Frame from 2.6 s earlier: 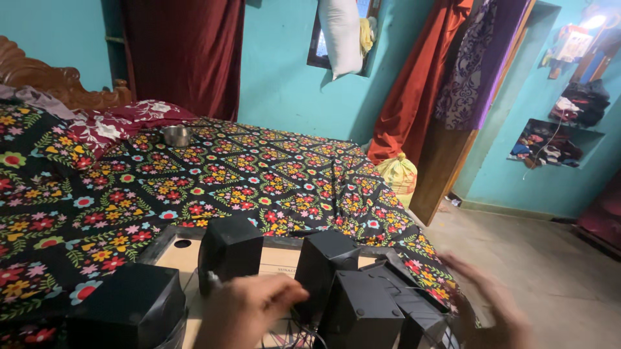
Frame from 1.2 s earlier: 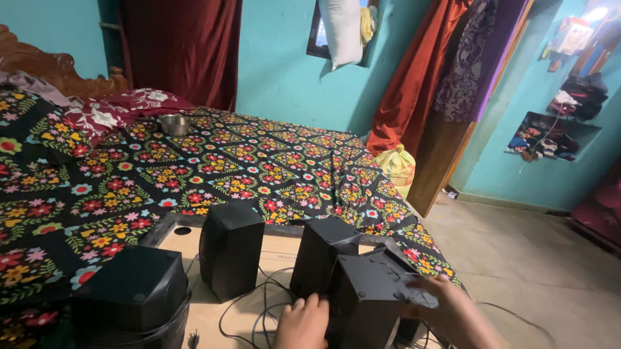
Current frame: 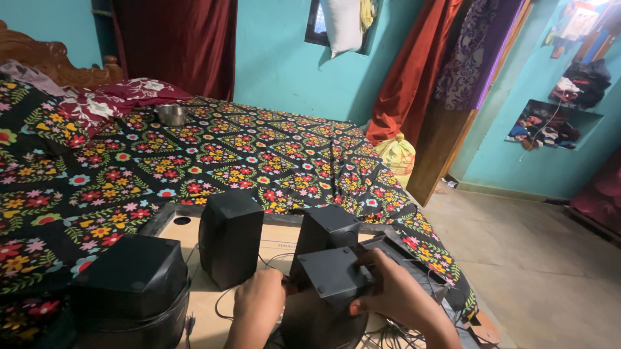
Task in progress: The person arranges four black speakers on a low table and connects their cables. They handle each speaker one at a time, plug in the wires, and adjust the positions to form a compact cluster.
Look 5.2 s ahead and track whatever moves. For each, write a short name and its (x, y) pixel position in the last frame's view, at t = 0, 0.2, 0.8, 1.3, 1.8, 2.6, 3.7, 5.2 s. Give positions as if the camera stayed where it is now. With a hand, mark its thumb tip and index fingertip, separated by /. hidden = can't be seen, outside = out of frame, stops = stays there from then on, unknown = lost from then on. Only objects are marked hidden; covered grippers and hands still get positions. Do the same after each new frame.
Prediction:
left hand: (277, 286)/(275, 290) (285, 300)/(280, 285) (313, 334)/(289, 302) (289, 303)/(283, 307) (313, 325)/(279, 293) (270, 276)/(272, 277) (306, 323)/(286, 314) (283, 294)/(286, 292)
right hand: (353, 308)/(357, 264) (353, 308)/(367, 267) (345, 319)/(341, 250) (316, 271)/(348, 245) (318, 277)/(349, 251) (320, 327)/(304, 289) (359, 324)/(347, 254) (316, 323)/(323, 251)

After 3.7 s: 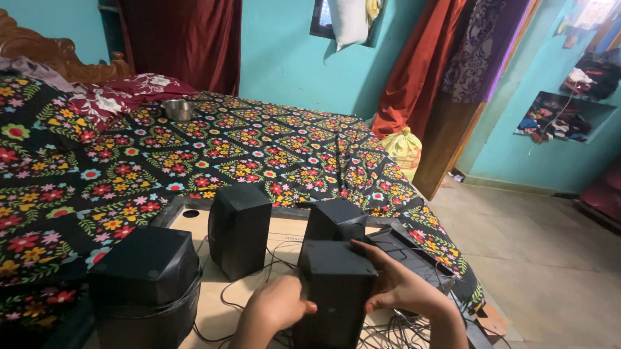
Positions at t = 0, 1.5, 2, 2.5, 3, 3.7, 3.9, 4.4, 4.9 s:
small black speaker: (335, 293) (331, 293) (331, 294) (326, 290) (322, 287) (322, 287) (322, 288) (322, 286) (328, 289)
left hand: (311, 310)/(291, 302) (288, 283)/(291, 281) (302, 324)/(293, 294) (304, 300)/(293, 297) (297, 297)/(292, 298) (299, 298)/(289, 294) (303, 309)/(285, 294) (296, 305)/(286, 299) (288, 290)/(281, 291)
right hand: (363, 310)/(352, 244) (321, 309)/(328, 241) (316, 299)/(329, 236) (335, 300)/(336, 239) (346, 307)/(363, 223) (349, 318)/(360, 241) (344, 317)/(361, 228) (343, 303)/(344, 235) (333, 266)/(346, 232)

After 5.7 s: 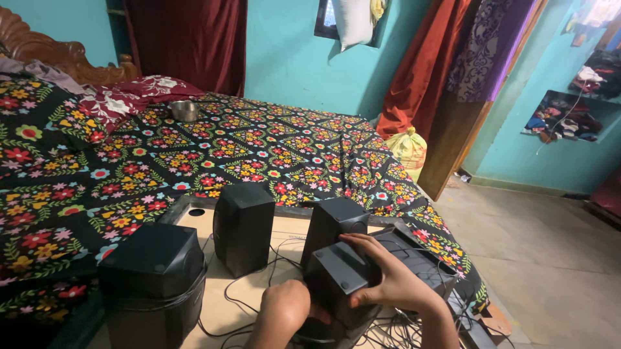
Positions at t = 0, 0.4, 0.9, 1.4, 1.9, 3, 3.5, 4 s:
small black speaker: (338, 295) (332, 292) (330, 290) (332, 286) (329, 287) (328, 280) (336, 285) (340, 288)
left hand: (319, 319)/(298, 307) (306, 309)/(294, 303) (325, 317)/(298, 306) (308, 294)/(295, 297) (317, 320)/(289, 291) (343, 305)/(278, 243) (335, 307)/(297, 259) (327, 305)/(314, 266)
right hand: (350, 308)/(344, 238) (323, 283)/(339, 229) (333, 293)/(337, 229) (343, 294)/(354, 236) (328, 298)/(357, 239) (345, 285)/(347, 261) (355, 276)/(357, 247) (354, 274)/(350, 233)

